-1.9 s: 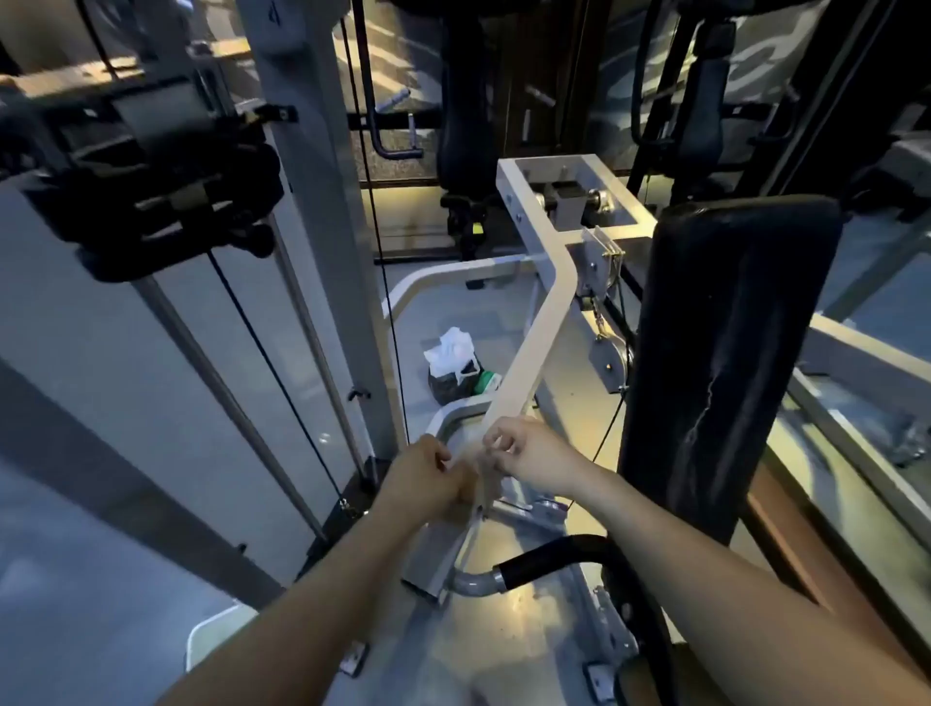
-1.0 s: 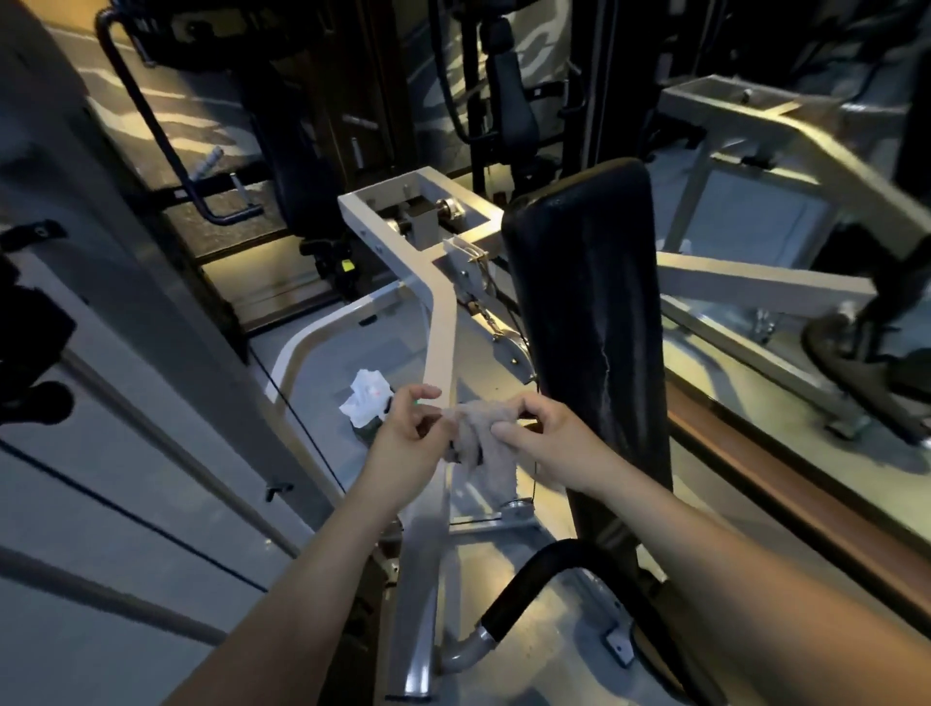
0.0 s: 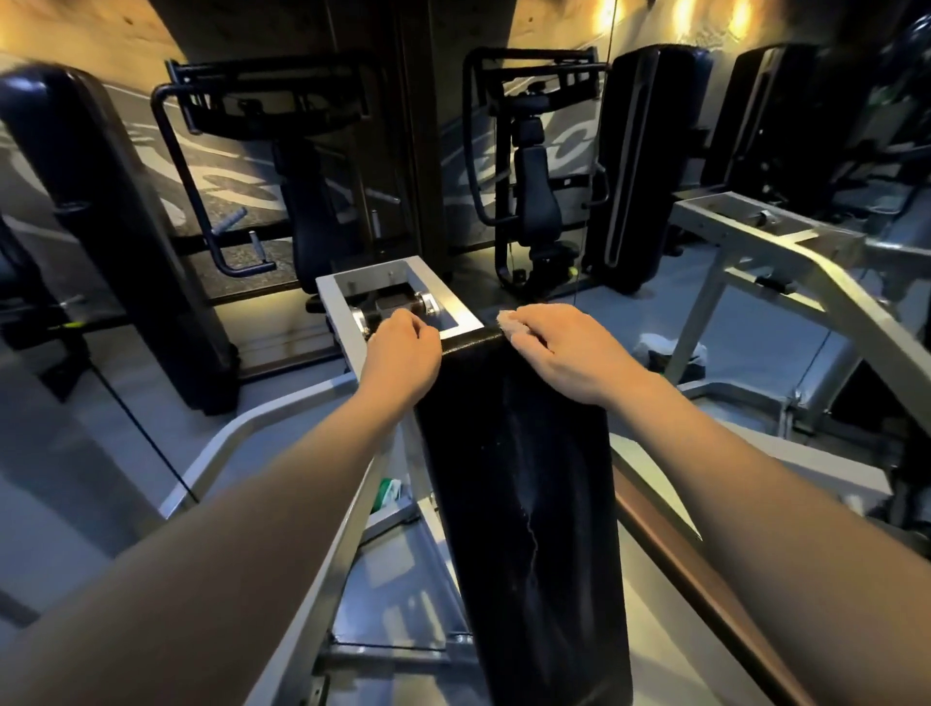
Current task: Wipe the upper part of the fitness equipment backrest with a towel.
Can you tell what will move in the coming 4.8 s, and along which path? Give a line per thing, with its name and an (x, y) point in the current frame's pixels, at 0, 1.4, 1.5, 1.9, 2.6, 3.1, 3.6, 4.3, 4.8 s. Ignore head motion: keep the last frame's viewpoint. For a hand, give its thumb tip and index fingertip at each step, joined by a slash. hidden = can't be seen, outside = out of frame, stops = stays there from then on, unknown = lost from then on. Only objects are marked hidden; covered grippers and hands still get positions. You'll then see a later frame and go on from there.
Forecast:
small beige towel: (505, 317) (545, 305) (517, 312) (591, 327) (603, 381) (608, 339) (583, 327) (540, 319) (531, 322)
left hand: (427, 326)/(427, 333) (415, 336)/(426, 356) stops
right hand: (516, 332)/(528, 348) (570, 323)/(549, 310) (539, 331)/(518, 316) (599, 310)/(580, 326) (600, 381)/(594, 385) (609, 351)/(599, 319) (576, 343)/(598, 312) (540, 366)/(533, 319) (559, 372)/(536, 326)

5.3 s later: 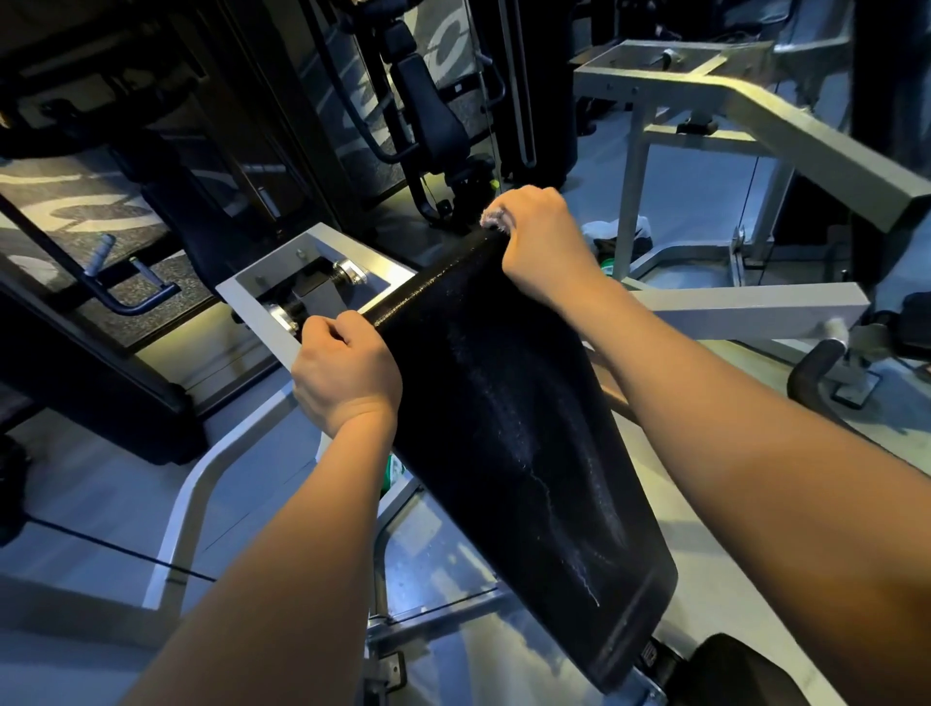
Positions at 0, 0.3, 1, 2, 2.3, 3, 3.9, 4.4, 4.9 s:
small beige towel: (496, 220) (460, 244) (563, 307) (553, 296) (482, 326) (446, 348) (506, 245) (489, 241) (411, 381)
left hand: (331, 325)/(351, 347) (330, 327)/(352, 344) (330, 326)/(349, 345) (330, 326)/(347, 347) (330, 324)/(348, 346) (333, 327)/(352, 351) (335, 329)/(353, 350) (332, 329)/(352, 343) (336, 320)/(361, 310)
right hand: (527, 233)/(493, 221) (508, 274)/(465, 246) (573, 333)/(561, 306) (553, 297)/(554, 291) (499, 352)/(488, 323) (459, 375)/(442, 343) (512, 249)/(505, 234) (495, 252)/(486, 245) (428, 397)/(409, 378)

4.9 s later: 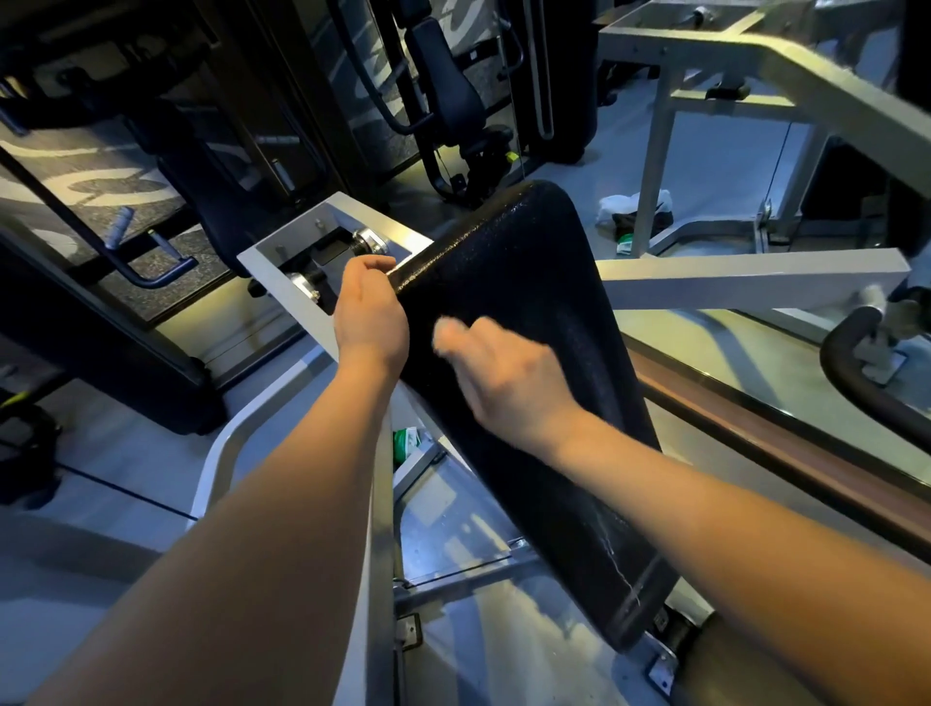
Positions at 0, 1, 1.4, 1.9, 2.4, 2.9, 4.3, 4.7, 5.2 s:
small beige towel: (445, 335) hidden hidden hidden (415, 339) (413, 350) (492, 398) (480, 382) (487, 341)
left hand: (371, 274)/(394, 265) (384, 374)/(392, 368) (439, 463)/(414, 378) (385, 427)/(388, 372) (381, 436)/(383, 346) (350, 377)/(364, 317) (425, 231)/(419, 244) stops
right hand: (463, 350)/(443, 332) (466, 408)/(436, 400) (440, 362)/(411, 348) (471, 397)/(437, 390) (447, 352)/(422, 335) (440, 363)/(418, 351) (500, 413)/(505, 409) (483, 404)/(487, 399) (494, 359)/(496, 348)

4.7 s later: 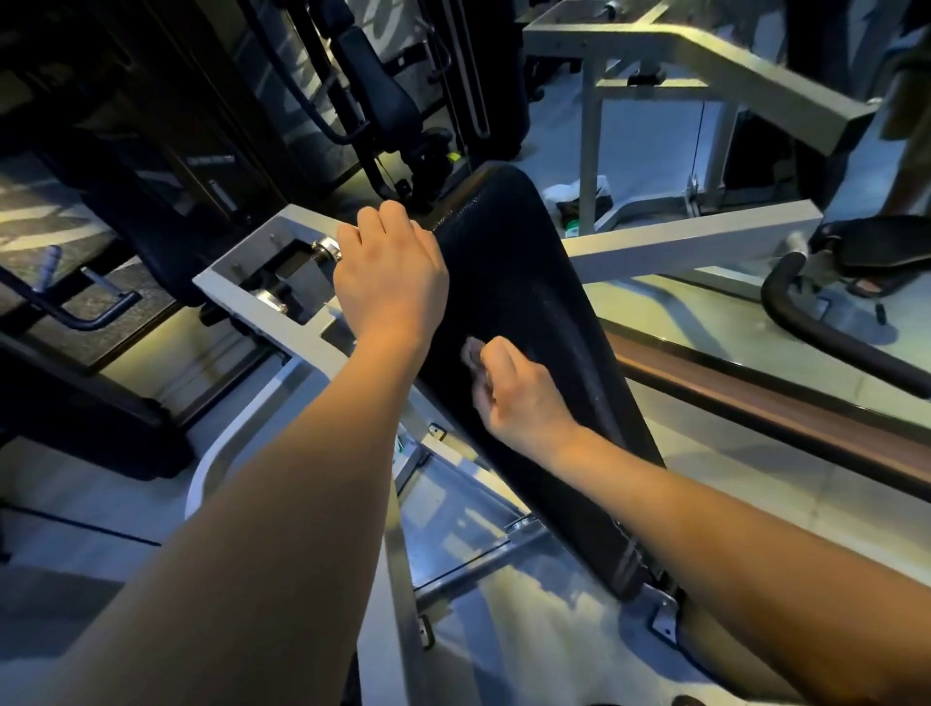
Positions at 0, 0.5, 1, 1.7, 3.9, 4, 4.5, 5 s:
small beige towel: (474, 357) (476, 318) (515, 268) (517, 285) (562, 296) (564, 283) (586, 337) (574, 356)
right hand: (479, 378)/(483, 372) (484, 333)/(485, 323) (526, 273)/(523, 266) (522, 303)/(518, 299) (579, 281)/(580, 282) (575, 268)/(579, 277) (600, 318)/(599, 327) (580, 351)/(573, 351)

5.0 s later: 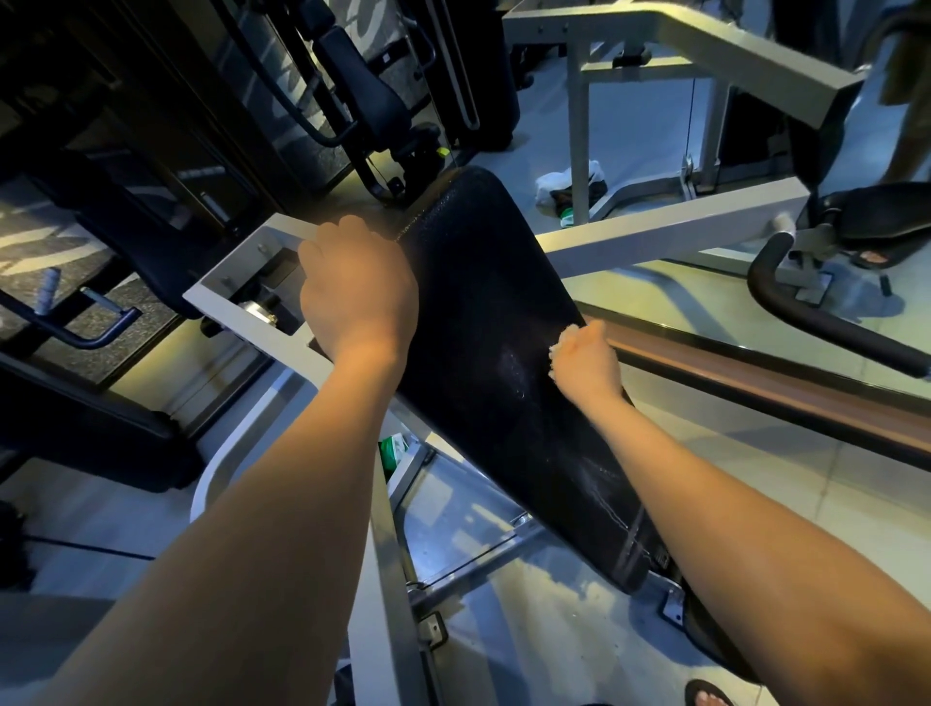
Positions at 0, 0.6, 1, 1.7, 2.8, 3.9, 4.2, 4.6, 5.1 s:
small beige towel: (556, 354) (513, 360) (526, 374) (498, 318) (521, 332) (524, 489) (608, 466) (618, 346) (559, 264)
left hand: (373, 237)/(358, 247) (371, 236)/(358, 247) (372, 236)/(358, 249) (370, 237)/(358, 248) (370, 238)/(357, 247) (426, 315)/(416, 289) (485, 386)/(485, 359) (499, 275)/(490, 249) (471, 202)/(433, 173)
right hand: (561, 348)/(555, 348) (521, 351)/(535, 359) (533, 369)/(543, 378) (506, 303)/(505, 310) (539, 348)/(523, 328) (539, 499)/(527, 480) (619, 458)/(606, 445) (621, 329)/(612, 329) (540, 230)/(520, 236)

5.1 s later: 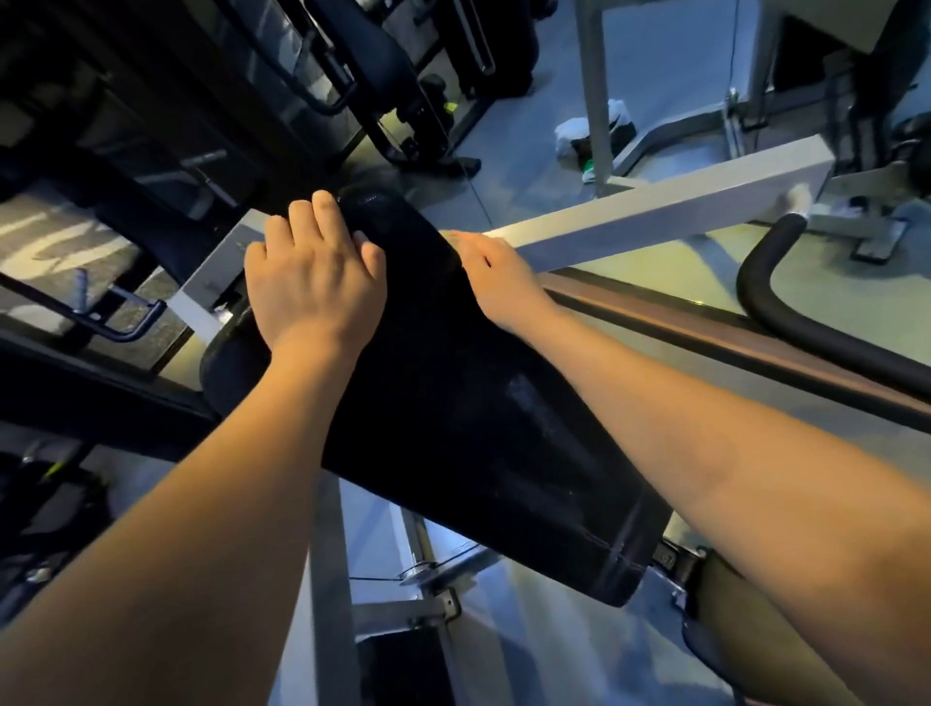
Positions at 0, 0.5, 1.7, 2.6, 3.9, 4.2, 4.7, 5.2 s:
small beige towel: (478, 291) (416, 201) (353, 172) (506, 285) hidden (469, 269) (436, 216) (465, 242)
right hand: (464, 245)/(450, 249) (433, 214)/(412, 227) (372, 180)/(353, 182) (494, 235)/(513, 282) (446, 241)/(436, 249) (456, 251)/(444, 250) (436, 218)/(446, 253) (470, 238)/(487, 268)

